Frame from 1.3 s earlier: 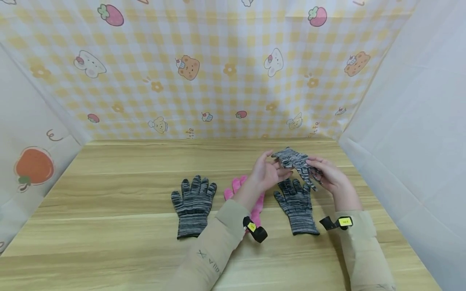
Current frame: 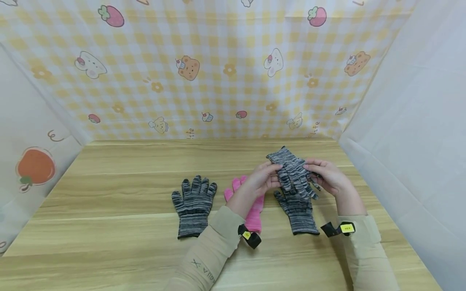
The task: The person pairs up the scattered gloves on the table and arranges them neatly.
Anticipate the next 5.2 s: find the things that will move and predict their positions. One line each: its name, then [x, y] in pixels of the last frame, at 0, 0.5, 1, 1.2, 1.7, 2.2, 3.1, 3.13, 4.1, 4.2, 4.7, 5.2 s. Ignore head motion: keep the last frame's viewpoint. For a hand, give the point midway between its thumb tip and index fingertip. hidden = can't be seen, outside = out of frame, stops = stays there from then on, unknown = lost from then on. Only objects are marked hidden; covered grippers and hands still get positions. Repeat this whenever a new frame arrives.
gray and black striped knit glove: [293, 170] [290, 166] [287, 161] [288, 161] [300, 173] [301, 179] [307, 182] [307, 182] [306, 192] [306, 193] [304, 200] [303, 205]
left hand: [281, 164] [283, 166] [276, 168] [282, 167] [291, 174] [290, 175] [289, 174] [290, 174] [296, 187] [297, 188] [293, 193] [292, 197]
right hand: [303, 165] [304, 162] [306, 168] [303, 169] [301, 167] [305, 172] [320, 175] [321, 175] [308, 180] [308, 181] [310, 190] [307, 196]

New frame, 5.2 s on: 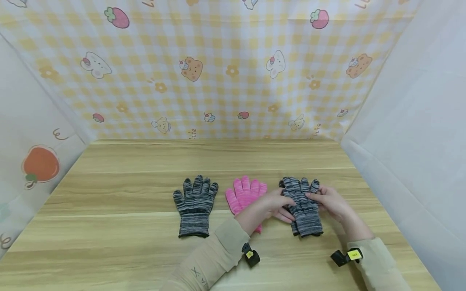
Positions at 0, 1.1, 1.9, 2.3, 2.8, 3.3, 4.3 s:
left hand: [292, 198] [286, 197] [278, 189] [275, 194] [276, 196] [278, 193] [274, 191]
right hand: [307, 197] [305, 195] [308, 196] [311, 210] [309, 207] stops

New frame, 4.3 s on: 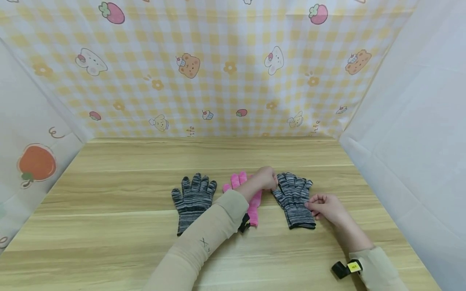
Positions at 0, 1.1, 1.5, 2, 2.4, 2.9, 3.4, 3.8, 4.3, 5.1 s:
left hand: [273, 189] [283, 194] [290, 213] [291, 224] [291, 227] stops
right hand: [305, 206] [313, 191] [311, 186] [308, 184] [308, 182] [308, 177] [303, 178] [303, 184] [303, 183] [303, 180]

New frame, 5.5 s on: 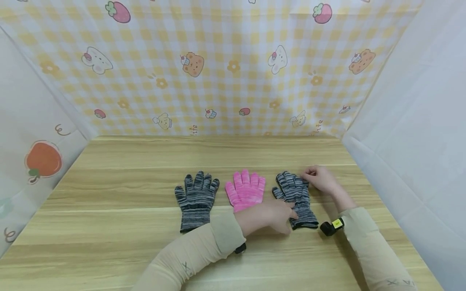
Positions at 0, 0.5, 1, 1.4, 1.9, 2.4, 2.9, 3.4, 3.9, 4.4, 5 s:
right hand: [300, 178] [295, 178] [295, 177] [297, 176] [298, 177] [297, 177] [297, 177] [297, 177] [291, 177] [291, 178] [288, 182]

